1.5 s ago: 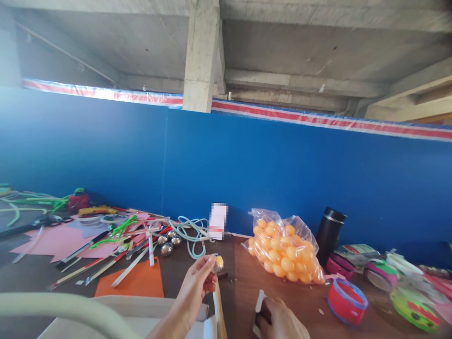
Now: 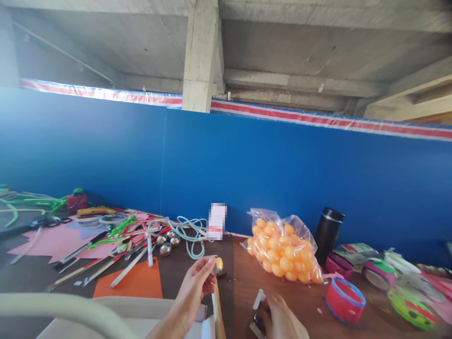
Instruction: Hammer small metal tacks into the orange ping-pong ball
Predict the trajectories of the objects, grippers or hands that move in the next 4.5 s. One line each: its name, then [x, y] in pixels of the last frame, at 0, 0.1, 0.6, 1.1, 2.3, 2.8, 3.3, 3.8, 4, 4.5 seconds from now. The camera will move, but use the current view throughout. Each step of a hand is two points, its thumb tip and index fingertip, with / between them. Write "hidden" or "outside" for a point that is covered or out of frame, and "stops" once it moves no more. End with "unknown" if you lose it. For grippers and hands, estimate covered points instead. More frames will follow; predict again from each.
orange ping-pong ball studded with metal tacks: [218, 265] [217, 264] [225, 270] [236, 287] [238, 291] stops
left hand: [212, 260]/[217, 262] [213, 260]/[217, 262] [220, 266]/[225, 267] [229, 279]/[239, 285] [233, 282]/[242, 289] [234, 284]/[244, 288] stops
right hand: [268, 309]/[262, 312] [267, 303]/[264, 312] [258, 289]/[261, 307] [254, 294]/[256, 306] [250, 295]/[248, 299] [250, 295]/[250, 302] stops

